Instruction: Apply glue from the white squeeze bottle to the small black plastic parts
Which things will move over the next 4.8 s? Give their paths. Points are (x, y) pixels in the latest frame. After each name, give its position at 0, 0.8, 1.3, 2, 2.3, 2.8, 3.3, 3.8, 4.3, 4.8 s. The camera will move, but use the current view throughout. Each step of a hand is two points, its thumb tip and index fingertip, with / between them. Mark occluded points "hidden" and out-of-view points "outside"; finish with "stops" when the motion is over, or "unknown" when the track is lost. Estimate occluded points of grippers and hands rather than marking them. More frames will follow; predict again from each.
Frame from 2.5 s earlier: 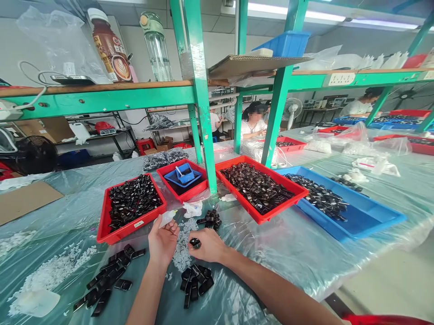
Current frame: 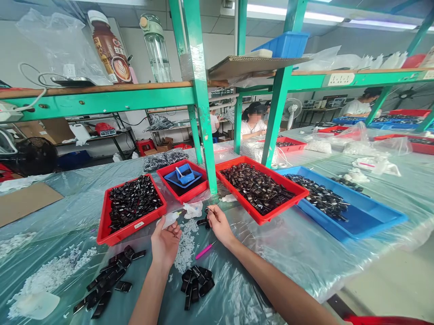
small black plastic part: (209, 212) (198, 216) stops
left hand: (166, 215)/(169, 222) (173, 214)/(174, 220) (175, 215)/(176, 220) stops
right hand: (207, 210)/(206, 212) (199, 215)/(197, 213) stops

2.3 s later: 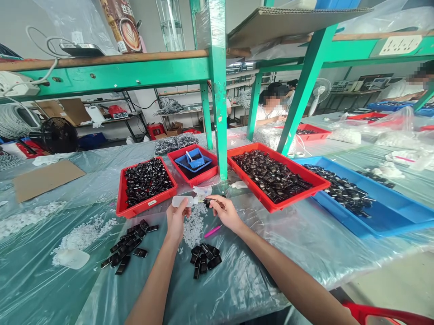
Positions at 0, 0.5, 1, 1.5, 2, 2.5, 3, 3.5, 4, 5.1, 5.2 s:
right hand: (209, 200)/(204, 199) (209, 200)/(204, 199) (211, 199)/(204, 199) (209, 201)/(206, 197) (209, 202)/(206, 197) (211, 201)/(207, 198) (210, 202)/(207, 198) (210, 201)/(208, 196) (210, 201)/(208, 196) (213, 208)/(211, 209) (203, 226)/(209, 230)

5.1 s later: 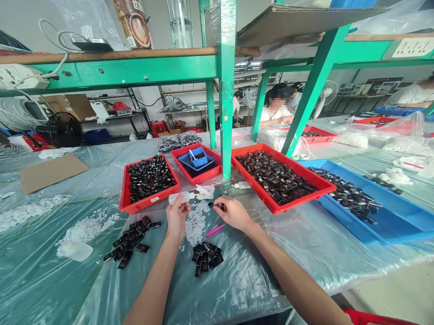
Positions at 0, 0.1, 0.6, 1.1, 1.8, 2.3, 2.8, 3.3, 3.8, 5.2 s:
small black plastic part: hidden hidden (206, 246) (213, 223) (214, 202) (211, 202) (219, 206) (219, 205) (217, 214) (210, 210)
right hand: (215, 207)/(214, 207) (205, 225)/(211, 229) (206, 252)/(211, 247) (206, 230)/(207, 228) (212, 202)/(210, 200) (209, 203)/(209, 206) (207, 206)/(216, 206) (208, 206)/(216, 205) (208, 220)/(209, 219) (206, 211)/(210, 215)

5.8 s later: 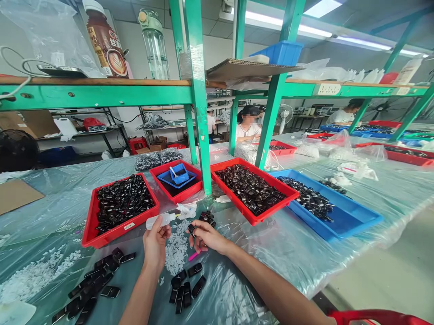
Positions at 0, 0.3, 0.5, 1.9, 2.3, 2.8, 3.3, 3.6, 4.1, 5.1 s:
small black plastic part: (192, 230) (194, 231) (197, 234) (191, 240) (196, 224) (197, 219) (194, 219) stops
right hand: (190, 231)/(189, 232) (191, 228)/(192, 234) (189, 233)/(192, 239) (183, 245)/(181, 245) (192, 227)/(188, 220) (196, 222)/(193, 215) (195, 220)/(190, 218) (196, 218)/(189, 217) (195, 218)/(188, 217) (193, 219)/(187, 221)

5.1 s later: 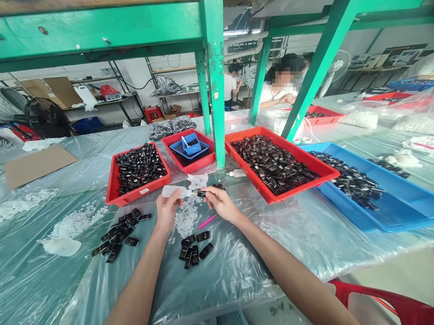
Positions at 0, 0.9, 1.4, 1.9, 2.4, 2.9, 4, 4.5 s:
white glue squeeze bottle: (174, 191) (173, 192) (172, 192) (171, 191) (171, 191) (171, 191) (172, 191) (165, 191)
left hand: (180, 189)/(180, 192) (180, 190)/(179, 191) (178, 189)/(178, 192) (177, 188)/(176, 191) (176, 188)/(176, 191) (177, 188)/(177, 191) (176, 188)/(177, 191) (170, 187)/(171, 190)

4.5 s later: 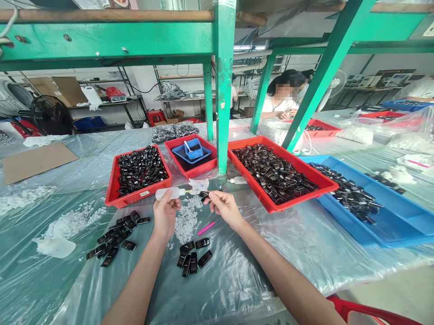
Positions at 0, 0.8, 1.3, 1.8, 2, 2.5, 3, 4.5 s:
small black plastic part: (205, 196) (223, 195) hidden hidden hidden hidden hidden hidden
small black plastic part: (202, 243) (202, 243) (201, 241) (203, 244) (207, 251) (208, 250) (206, 224) (204, 202)
right hand: (208, 192)/(204, 204) (223, 195)/(220, 194) (197, 252)/(199, 245) (202, 233)/(203, 231) (196, 238)/(198, 229) (208, 266)/(206, 247) (202, 227)/(203, 233) (201, 204)/(199, 201)

